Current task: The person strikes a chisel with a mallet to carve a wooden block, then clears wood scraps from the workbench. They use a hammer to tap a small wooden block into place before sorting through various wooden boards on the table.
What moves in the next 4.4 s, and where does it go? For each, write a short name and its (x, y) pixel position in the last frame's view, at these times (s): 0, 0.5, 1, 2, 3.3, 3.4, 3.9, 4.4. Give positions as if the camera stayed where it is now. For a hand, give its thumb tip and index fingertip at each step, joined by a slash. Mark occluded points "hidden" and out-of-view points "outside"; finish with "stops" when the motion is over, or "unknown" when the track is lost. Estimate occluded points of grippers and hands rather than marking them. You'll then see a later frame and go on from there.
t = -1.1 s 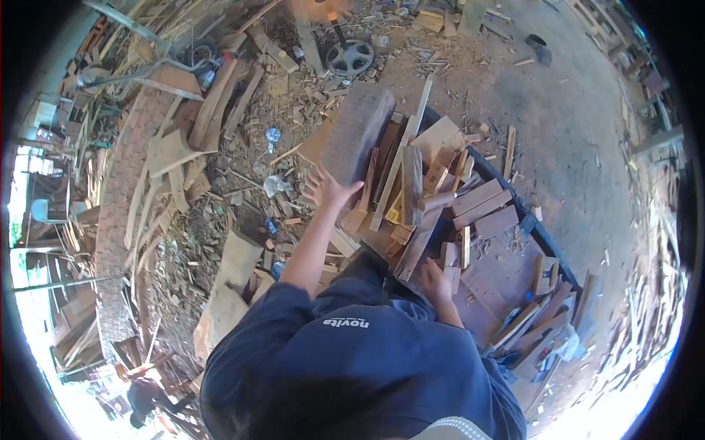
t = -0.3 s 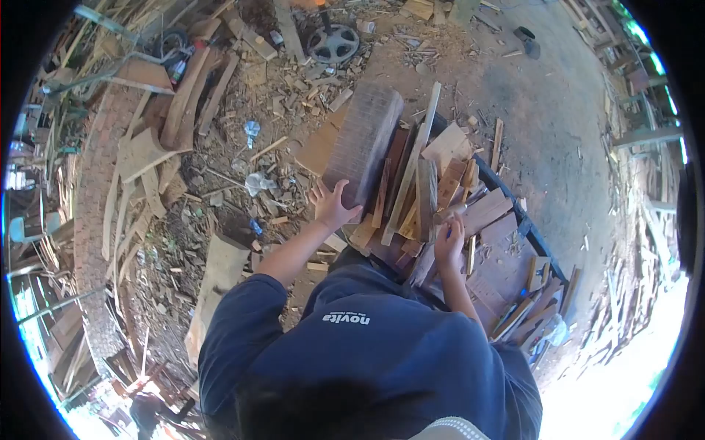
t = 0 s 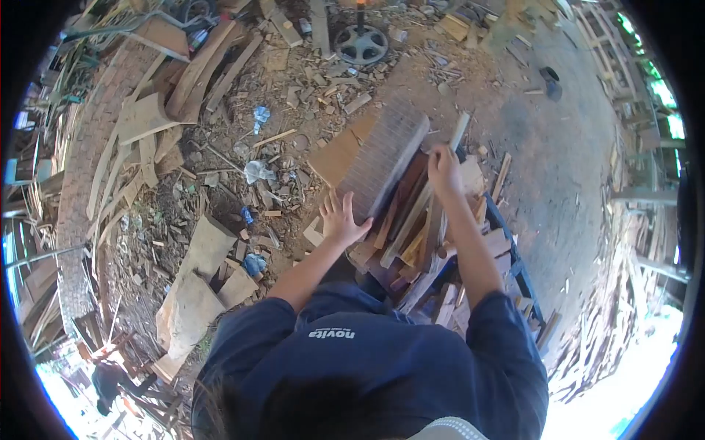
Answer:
large gray-brown wooden slab: (382, 163) (384, 159) (401, 163) (419, 181) (433, 193) stops
flat yellow wooden piece with holes: hidden hidden hidden (440, 248) (436, 255) (433, 256) stops
long brown wooden plank: (422, 285) (422, 285) (422, 285) (422, 285) (422, 285) (422, 285) (433, 265) (449, 270)
dark weathered wooden block: (435, 228) (435, 228) (435, 228) (423, 191) (414, 201) stops
left hand: (368, 220)/(349, 191) (370, 221)/(357, 185) (371, 221)/(372, 183) (378, 219)/(377, 187) (449, 258)/(441, 224) (451, 253)/(439, 218) (447, 245)/(438, 220) (459, 248)/(456, 226)
right hand: (434, 156)/(437, 149) (402, 112)/(424, 106) (424, 131)/(436, 121) (417, 214)/(431, 219) (480, 289)/(488, 288) (463, 266)/(466, 263) (451, 248)/(448, 258) (471, 248)/(471, 241)

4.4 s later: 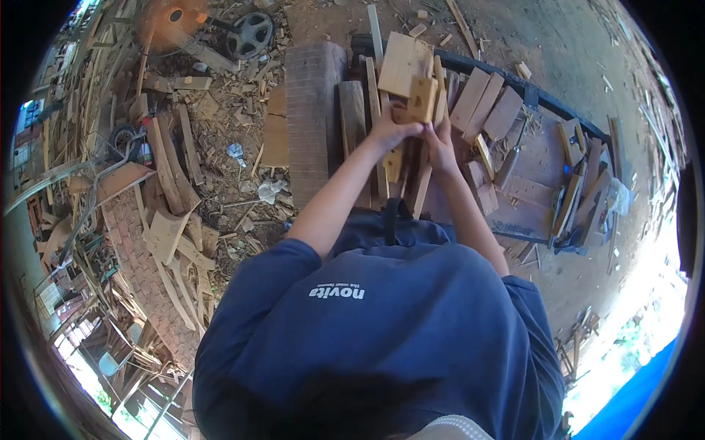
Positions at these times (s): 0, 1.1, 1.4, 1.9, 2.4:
short yellow wooden block with holes: (422, 99) (351, 103) (366, 102) (386, 100) (386, 100)
flat yellow wooden piece with holes: (393, 157) (337, 161) (337, 149) (335, 129) (335, 129)
long brown wooden plank: (426, 159) (416, 137) stops
dark hammer: hidden (422, 115) (425, 120) (435, 107) (446, 96)
left hand: (421, 129)/(406, 109) (352, 117)/(337, 101) (374, 116)/(339, 93) (461, 95)/(458, 76) (437, 93)/(412, 49)
right hand: (430, 120)/(428, 112) (405, 141)/(422, 132) (426, 138)/(434, 132) (423, 133)/(426, 138) (424, 125)/(427, 128)

